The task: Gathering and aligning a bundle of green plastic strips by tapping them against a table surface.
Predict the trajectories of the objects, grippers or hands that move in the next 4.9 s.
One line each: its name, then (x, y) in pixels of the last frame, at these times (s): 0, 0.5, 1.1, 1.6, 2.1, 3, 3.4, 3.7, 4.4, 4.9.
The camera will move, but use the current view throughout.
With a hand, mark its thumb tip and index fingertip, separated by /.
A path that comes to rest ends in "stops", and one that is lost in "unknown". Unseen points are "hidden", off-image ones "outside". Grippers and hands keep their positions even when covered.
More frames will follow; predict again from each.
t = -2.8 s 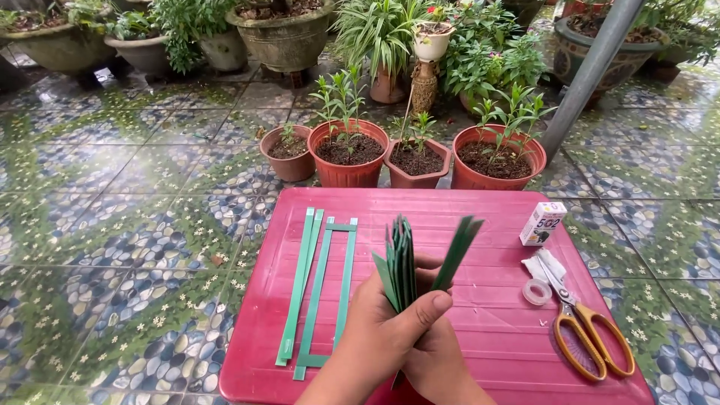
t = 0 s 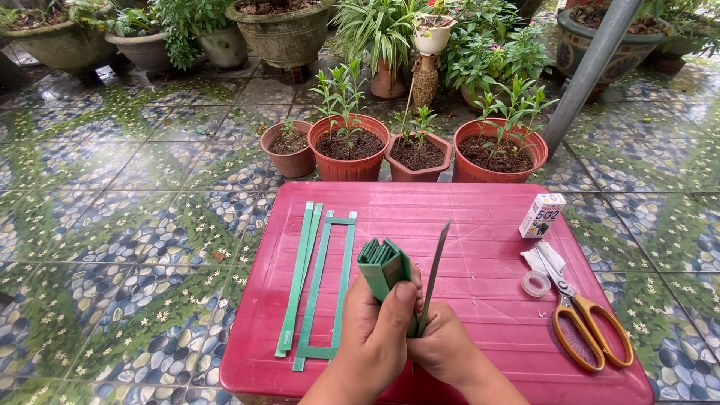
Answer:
bundle of green plastic strips: (394, 292) (385, 284) (390, 288) (387, 289) (402, 289) (423, 288) (417, 286) (420, 279) (411, 293) (408, 295)
left hand: (408, 283)/(421, 293) (397, 269)/(404, 266) (414, 269)/(416, 281) (417, 272)/(409, 286) (403, 288)/(428, 271) (415, 271)/(429, 275) (397, 268)/(408, 282) (373, 258)/(389, 232) (392, 280)/(383, 235) (436, 287)/(421, 288)

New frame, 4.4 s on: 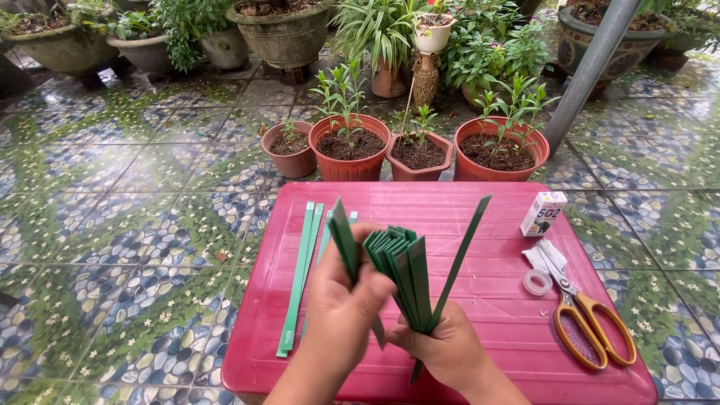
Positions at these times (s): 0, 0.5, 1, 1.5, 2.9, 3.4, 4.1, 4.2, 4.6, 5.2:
bundle of green plastic strips: (411, 290) (408, 293) (388, 281) (385, 282) (381, 282) (382, 284) (386, 282) (385, 281) (394, 290) (407, 287)
left hand: (391, 278)/(382, 233) (434, 284)/(420, 285) (402, 262)/(412, 263) (396, 258)/(409, 248) (394, 255)/(401, 262) (399, 258)/(403, 270) (392, 262)/(393, 244) (390, 258)/(389, 264) (384, 291)/(404, 260) (394, 262)/(401, 264)
right hand: (388, 331)/(417, 346) (387, 333)/(398, 336) (412, 315)/(392, 290) (406, 309)/(393, 270) (403, 319)/(397, 329) (447, 286)/(426, 268) (390, 323)/(402, 318) (391, 323)/(393, 294) (396, 319)/(403, 323) (399, 316)/(408, 330)

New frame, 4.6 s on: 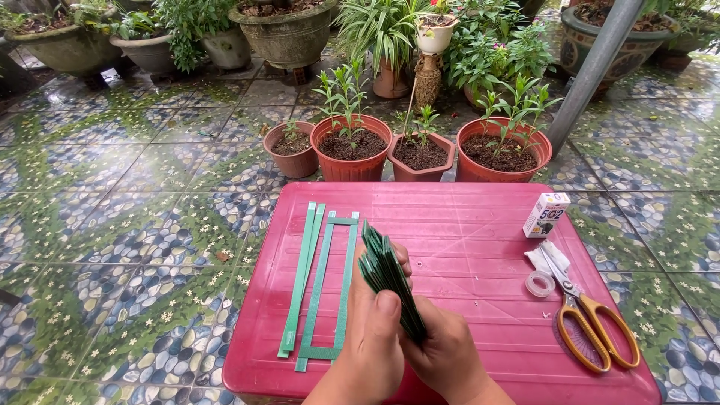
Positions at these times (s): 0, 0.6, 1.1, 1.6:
bundle of green plastic strips: (396, 292) (410, 290) (402, 283) (406, 281)
left hand: (386, 294)/(407, 262) (396, 265)/(404, 267) (376, 252)/(390, 266) (381, 255)/(393, 259)

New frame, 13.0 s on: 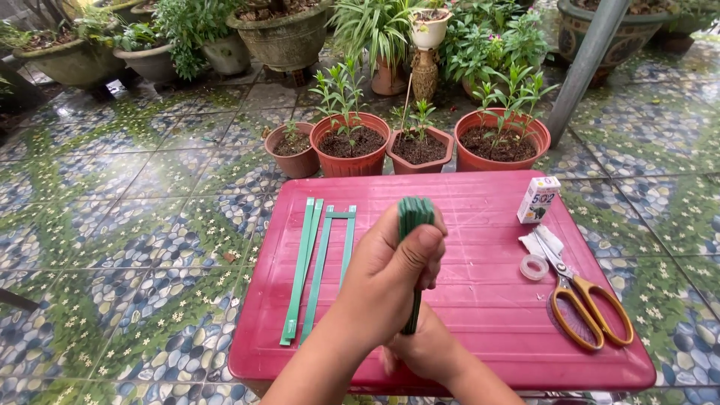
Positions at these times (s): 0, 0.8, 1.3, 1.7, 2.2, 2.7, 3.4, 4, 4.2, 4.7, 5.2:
bundle of green plastic strips: (414, 268) (377, 281) (381, 292) (378, 297) (368, 295) (366, 293) (387, 285) (377, 291) stops
left hand: (431, 226)/(438, 231) (366, 201)/(377, 220) (365, 200)/(386, 217) (370, 204)/(363, 242) (351, 196)/(348, 235) (350, 195)/(347, 236) (399, 215)/(378, 258) (386, 211)/(363, 252) (385, 210)/(413, 232) (380, 205)/(360, 253) (389, 216)/(358, 257)

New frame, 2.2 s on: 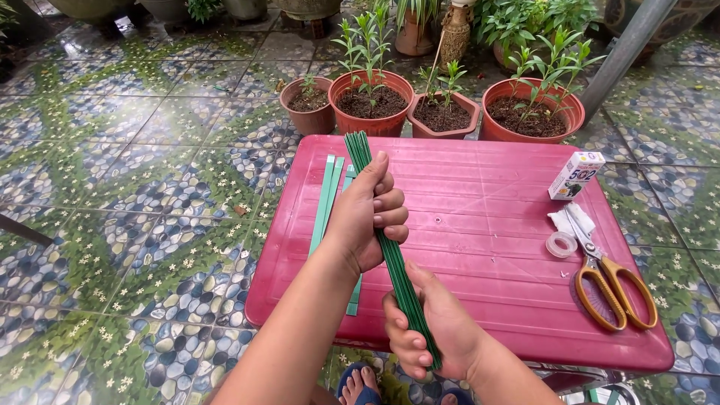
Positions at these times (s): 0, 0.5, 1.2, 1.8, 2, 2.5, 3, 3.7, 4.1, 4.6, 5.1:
bundle of green plastic strips: (391, 253) (389, 251) (413, 245) (401, 250) (401, 252) (400, 253) (401, 254) (400, 259) (393, 252) (392, 250) (494, 217)
left hand: (382, 149)/(376, 190) (383, 148)/(376, 191) (439, 171)/(410, 215) (426, 166)/(395, 207) (424, 164)/(448, 191) (418, 159)/(392, 208) (428, 171)/(389, 211) (417, 189)/(382, 233) (399, 169)/(372, 213) (387, 162)/(366, 212) (309, 149)/(389, 119)
right hand: (404, 260)/(405, 325) (403, 264)/(395, 324) (382, 302)/(413, 329) (374, 316)/(408, 320) (373, 314)/(408, 323) (374, 315)/(410, 321) (374, 316)/(410, 329) (387, 305)/(420, 307) (382, 313)/(412, 323) (383, 306)/(422, 311) (435, 268)/(463, 299)

